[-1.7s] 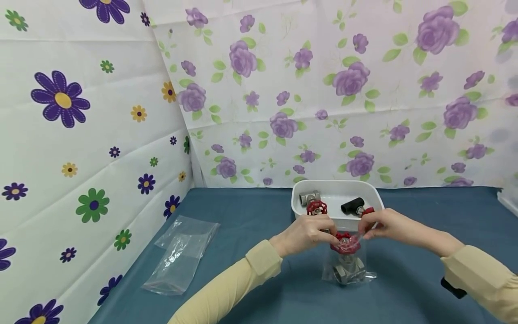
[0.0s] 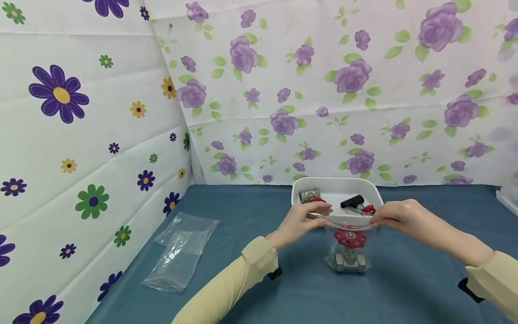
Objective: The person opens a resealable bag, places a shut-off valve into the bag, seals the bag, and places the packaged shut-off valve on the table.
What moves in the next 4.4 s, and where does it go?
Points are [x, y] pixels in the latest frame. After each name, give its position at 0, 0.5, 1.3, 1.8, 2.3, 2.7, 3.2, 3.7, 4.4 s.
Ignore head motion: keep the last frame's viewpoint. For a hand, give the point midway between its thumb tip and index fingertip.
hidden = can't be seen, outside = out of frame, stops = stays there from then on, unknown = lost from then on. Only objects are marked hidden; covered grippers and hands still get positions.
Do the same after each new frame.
right hand: [367, 224] [369, 224] [370, 224] [370, 224] [368, 221] [347, 216] [334, 220] stops

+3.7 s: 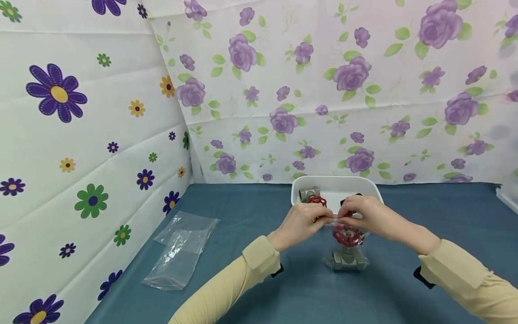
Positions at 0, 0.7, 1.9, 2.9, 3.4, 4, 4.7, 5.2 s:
right hand: [334, 220] [333, 221] [334, 221] [338, 222] [340, 222] [343, 223] stops

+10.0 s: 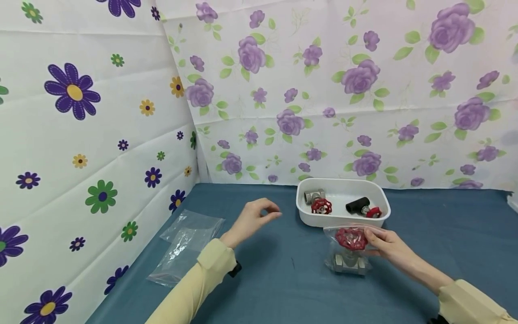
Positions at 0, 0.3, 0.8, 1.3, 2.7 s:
clear resealable bag: [350, 249] [350, 248] [354, 249] [360, 249] [404, 254]
silver shut-off valve with red handwheel: [350, 251] [350, 250] [354, 252] [360, 254] [402, 262]
left hand: [277, 212] [249, 214] [224, 220] [207, 227] [191, 229]
right hand: [353, 226] [353, 224] [356, 225] [362, 223] [398, 226]

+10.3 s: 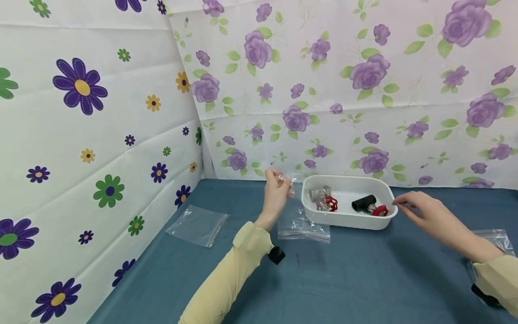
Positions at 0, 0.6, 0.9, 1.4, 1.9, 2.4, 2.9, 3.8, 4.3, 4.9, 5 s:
clear resealable bag: [303, 208] [314, 211] [318, 212] [325, 216] [326, 218] [327, 216] [328, 207] [339, 210] [336, 207] [342, 213] [343, 214]
left hand: [283, 176] [291, 179] [293, 179] [300, 183] [306, 189] [307, 198] [314, 193] [332, 204] [332, 201] [337, 204] [337, 204]
right hand: [390, 206] [358, 209] [349, 213] [336, 220] [338, 221] [346, 209] [351, 199] [353, 198] [355, 196] [349, 201] [349, 201]

